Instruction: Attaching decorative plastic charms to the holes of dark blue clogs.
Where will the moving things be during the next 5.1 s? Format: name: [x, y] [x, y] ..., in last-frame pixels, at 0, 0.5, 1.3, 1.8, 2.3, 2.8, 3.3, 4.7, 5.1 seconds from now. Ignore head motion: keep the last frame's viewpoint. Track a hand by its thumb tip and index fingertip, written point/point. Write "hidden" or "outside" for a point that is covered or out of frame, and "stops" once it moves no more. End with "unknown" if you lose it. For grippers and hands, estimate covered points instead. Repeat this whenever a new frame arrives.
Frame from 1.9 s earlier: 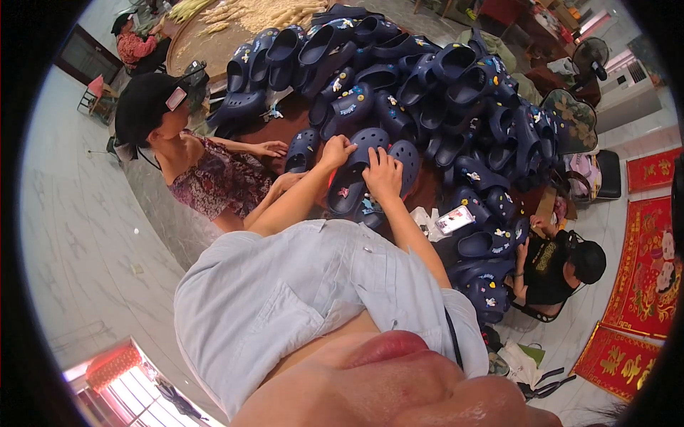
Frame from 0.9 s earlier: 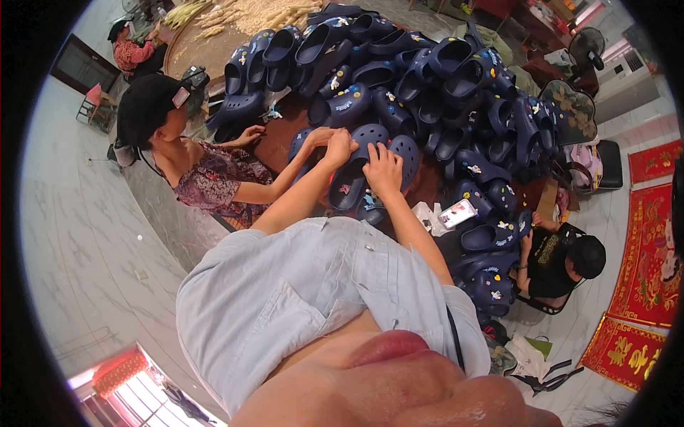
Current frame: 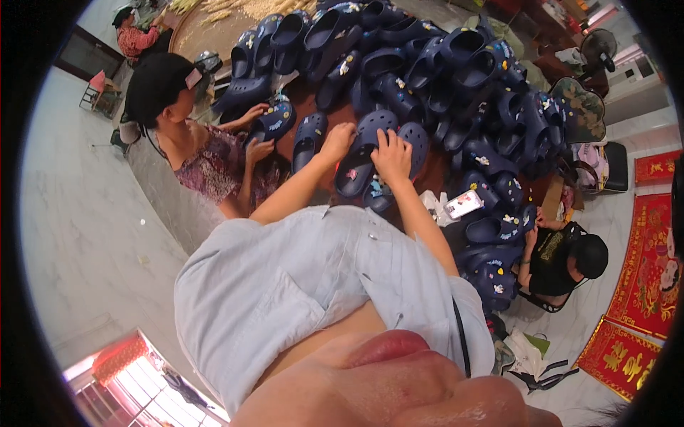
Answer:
white rabbit charm: hidden [383, 178] [376, 188] [412, 159] [424, 134] [417, 133] stops
left hand: [356, 136]/[354, 132] [357, 179]/[353, 171] [355, 178]/[356, 171] [377, 172]/[386, 162] stops
right hand: [376, 151]/[381, 132] [428, 154]/[425, 146] [384, 182]/[383, 176] [413, 164]/[416, 160] [424, 136]/[430, 134] [418, 135]/[426, 135] [419, 136]/[423, 136] [428, 143]/[421, 136] [425, 146]/[421, 138]

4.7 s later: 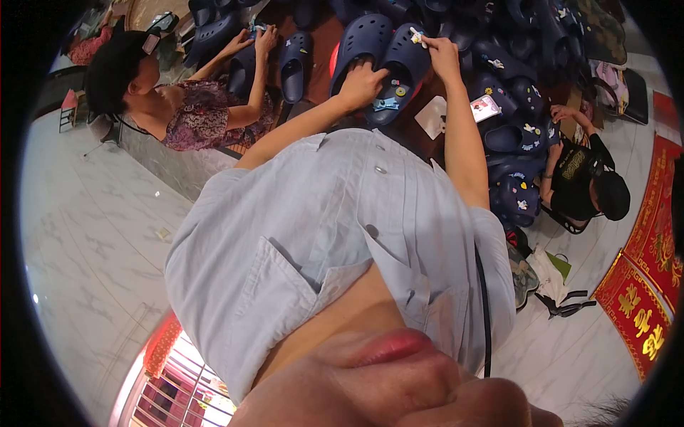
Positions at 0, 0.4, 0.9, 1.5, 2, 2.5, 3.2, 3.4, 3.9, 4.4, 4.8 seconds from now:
blue Alice banner charm: [386, 102] [386, 102] [386, 102] [374, 74] [363, 52] [367, 17] [373, 21] stops
blue Alice banner charm: [388, 107] [388, 107] [388, 107] [388, 107] [388, 107] [388, 107] [388, 107] [388, 107] [388, 107] [370, 78] [357, 58]
left hand: [380, 85]/[389, 71] [381, 84]/[388, 72] [379, 85]/[387, 73] [383, 107]/[385, 97] [366, 50]/[366, 46] [366, 18]/[366, 17] [373, 24]/[372, 15] [367, 24]/[369, 13] [385, 82]/[387, 73] [384, 102]/[386, 98] [359, 61]/[355, 57]
right hand: [429, 45]/[420, 39] [427, 48]/[420, 41] [434, 46]/[428, 35] [405, 60]/[407, 49] stops

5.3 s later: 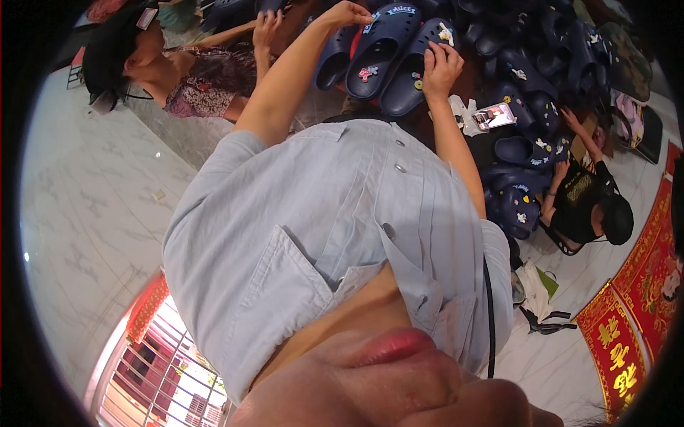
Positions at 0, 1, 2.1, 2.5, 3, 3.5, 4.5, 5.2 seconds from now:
pink cartoon charm: [368, 74] [368, 74] [368, 70] [369, 68] [400, 54] [421, 64] [448, 59] [446, 61]
left hand: [369, 22]/[368, 21] [381, 29]/[370, 22] [362, 76]/[366, 70] [369, 70]/[364, 63] [391, 52]/[394, 54] [401, 55]/[402, 53] [391, 81]/[407, 67] [391, 81]/[407, 68]
right hand: [425, 53]/[430, 45] [426, 54]/[431, 47] [430, 53]/[432, 45] [467, 64]/[461, 58] [417, 65]/[416, 59] [423, 67]/[422, 62] [449, 62]/[453, 61] [445, 67]/[447, 66]

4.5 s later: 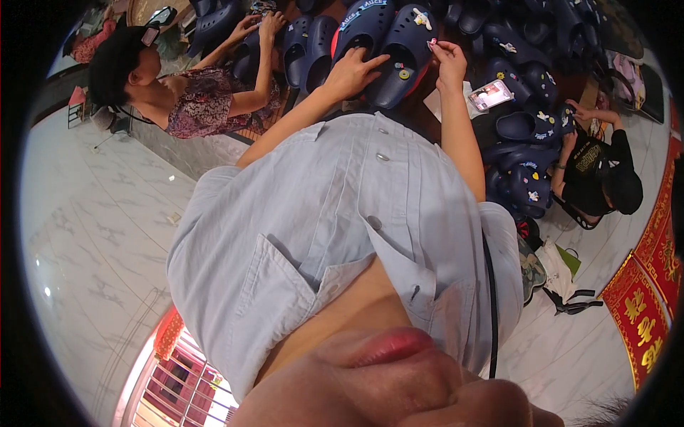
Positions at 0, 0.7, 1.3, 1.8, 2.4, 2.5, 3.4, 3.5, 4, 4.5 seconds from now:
right hand: [433, 46]/[437, 44] [429, 51]/[431, 50] [424, 59]/[423, 51] [435, 67]/[428, 50] [435, 57]/[430, 47] [436, 58]/[429, 48] [425, 52]/[427, 50] stops

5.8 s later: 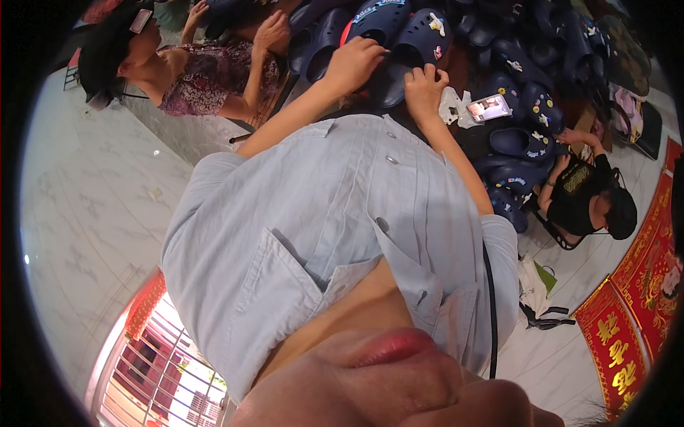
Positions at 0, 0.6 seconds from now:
small gray flower charm: [387, 52] [358, 40]
left hand: [383, 60]/[385, 51] [357, 47]/[356, 44]

